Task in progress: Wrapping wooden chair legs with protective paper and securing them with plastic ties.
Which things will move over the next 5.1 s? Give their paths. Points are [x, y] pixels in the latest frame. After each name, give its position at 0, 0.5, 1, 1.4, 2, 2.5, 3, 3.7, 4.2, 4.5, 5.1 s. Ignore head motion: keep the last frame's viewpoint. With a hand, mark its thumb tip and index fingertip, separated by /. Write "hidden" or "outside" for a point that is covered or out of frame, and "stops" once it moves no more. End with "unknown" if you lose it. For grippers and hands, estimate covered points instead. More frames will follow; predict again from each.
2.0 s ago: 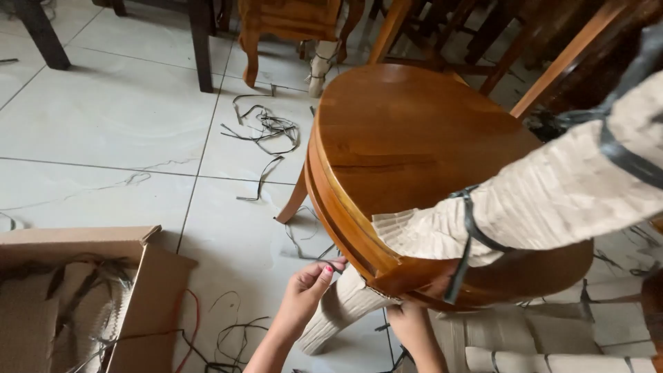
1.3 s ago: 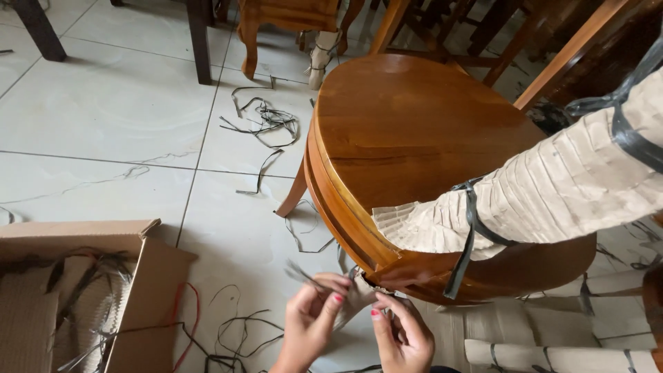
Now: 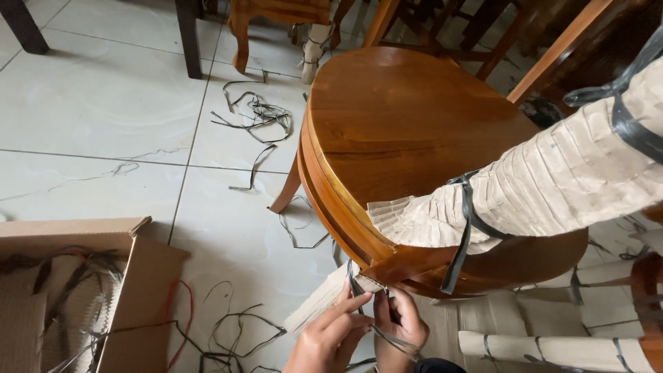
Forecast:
short black plastic tie: [360, 300] [359, 308] [376, 297] [375, 296] [373, 295] [368, 296] [367, 301] [367, 290] [361, 291] [374, 294] [371, 289]
left hand: [366, 328]/[366, 326] [366, 326]/[365, 327] [375, 307]/[383, 294] [377, 311]/[380, 303] [357, 294]/[366, 277] [371, 318]/[379, 314] [330, 296]/[335, 305] [325, 281]/[315, 284] [358, 298]/[360, 292] [367, 290]/[367, 292] [373, 297]/[364, 300]
right hand: [381, 290]/[382, 288] [378, 313]/[372, 316] [368, 350]/[371, 346] [388, 330]/[386, 313] [381, 312]/[366, 307] [384, 318]/[376, 316] [379, 331]/[375, 339] [389, 297]/[383, 301] [379, 299]/[376, 298] [384, 303]/[381, 308] [381, 327]/[376, 317]

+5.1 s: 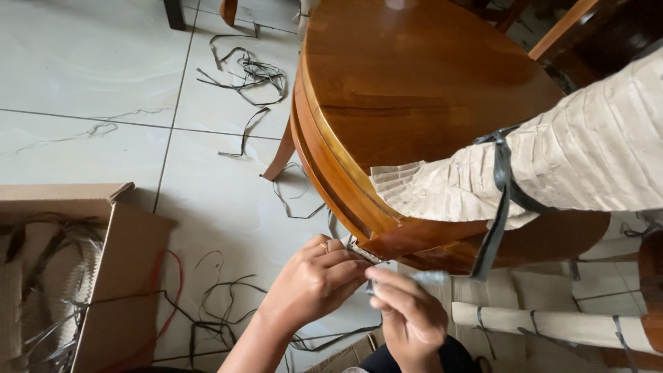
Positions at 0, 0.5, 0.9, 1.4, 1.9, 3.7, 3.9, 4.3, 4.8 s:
short black plastic tie: [340, 336] [340, 336] [340, 336] [340, 336] [340, 336] [325, 330] [297, 318] [314, 320] [330, 289]
left hand: [369, 269]/[359, 273] [360, 266]/[358, 269] [354, 264]/[356, 266] [351, 289]/[364, 270] [365, 280]/[352, 245] unknown
right hand: [377, 301]/[372, 290] [376, 278]/[370, 277] [370, 275]/[370, 272] [379, 279]/[370, 275] [377, 278]/[372, 269] [308, 346]/[306, 351] [309, 336]/[310, 335] [329, 328]/[326, 328] [395, 289]/[391, 282]

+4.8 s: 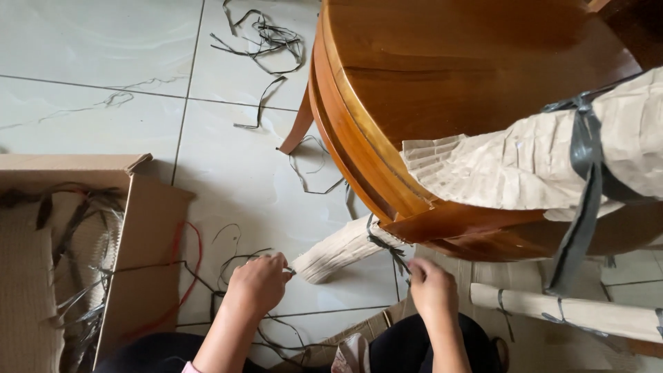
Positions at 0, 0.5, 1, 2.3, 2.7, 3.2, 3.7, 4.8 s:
short black plastic tie: [347, 269] [299, 227] [303, 224] [356, 289] [352, 282] [346, 277] [345, 269] [338, 260]
left hand: [288, 272]/[280, 269] [331, 229]/[339, 218] [309, 222]/[319, 228] [352, 281]/[360, 272] [352, 282]/[356, 280] [351, 259]/[343, 264] [349, 254]/[346, 260] [299, 252]/[296, 262]
right hand: [414, 270]/[409, 263] [385, 243]/[379, 240] [361, 243]/[359, 239] [352, 300]/[352, 294] [357, 288]/[358, 283] [367, 282]/[352, 276] [360, 274]/[348, 269] [379, 262]/[371, 258]

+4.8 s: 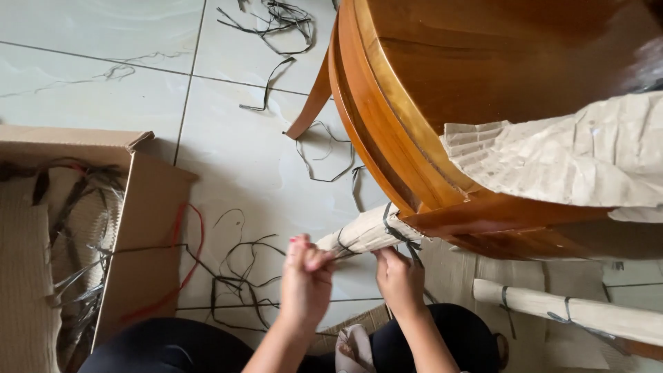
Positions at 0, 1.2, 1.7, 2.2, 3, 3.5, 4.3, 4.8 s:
left hand: [302, 237]/[299, 246] [348, 254]/[354, 268] [356, 259]/[358, 253] [360, 266]/[361, 257] [356, 268]/[356, 259] [353, 265]/[355, 260] [350, 258]/[352, 268] [351, 259]/[349, 269]
right hand: [382, 250]/[375, 246] [382, 254]/[374, 256] [380, 262]/[376, 262] [348, 286]/[357, 300] [356, 264]/[355, 259] [367, 260]/[363, 255] [361, 259]/[359, 254] [359, 257]/[367, 244]

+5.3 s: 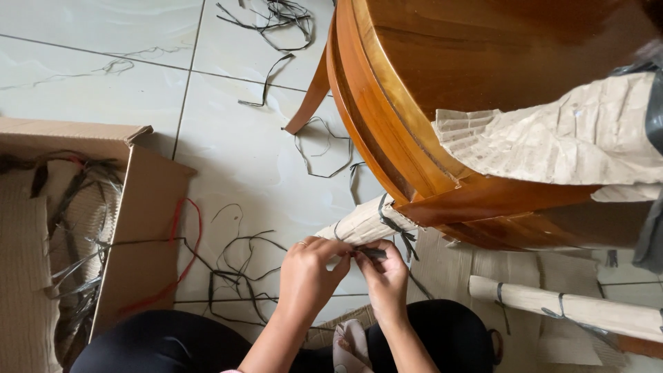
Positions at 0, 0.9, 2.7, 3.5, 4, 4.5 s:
short black plastic tie: [357, 250] [351, 249] [348, 238] stops
tangle of long black plastic strands: [229, 266] [229, 266] [229, 266] [247, 237] [248, 222] [248, 222]
right hand: [357, 255]/[363, 244] [366, 254]/[363, 255] [265, 242]/[271, 223] [267, 241]/[265, 241] [266, 273]/[277, 269] [272, 273]/[272, 269]

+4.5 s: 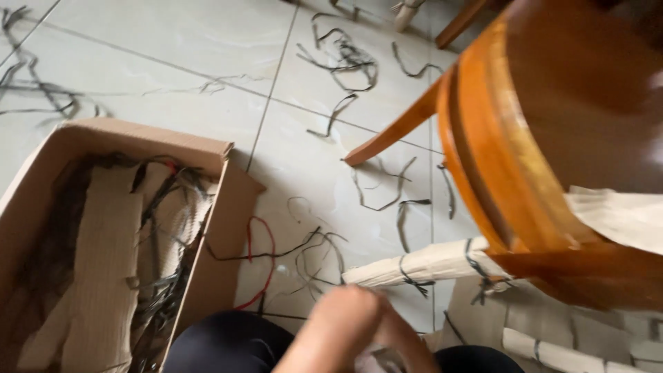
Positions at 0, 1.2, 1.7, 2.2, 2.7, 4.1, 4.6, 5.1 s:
thin black plastic tie: hidden [376, 256] [361, 296] [368, 278] [369, 260] [374, 264] [376, 261] [374, 257]
left hand: [353, 318]/[354, 318] [371, 261]/[381, 256] [357, 285]/[368, 298] [364, 273]/[364, 287] [374, 258]/[373, 263] [383, 274]/[383, 270] [370, 273]/[377, 267] [373, 260]/[369, 276]
right hand: [330, 301]/[329, 297] [409, 259]/[414, 250] [382, 293]/[376, 290] [374, 276]/[372, 273] [394, 263]/[391, 261] [393, 284]/[408, 278] [380, 276]/[380, 264] [382, 266]/[380, 265]

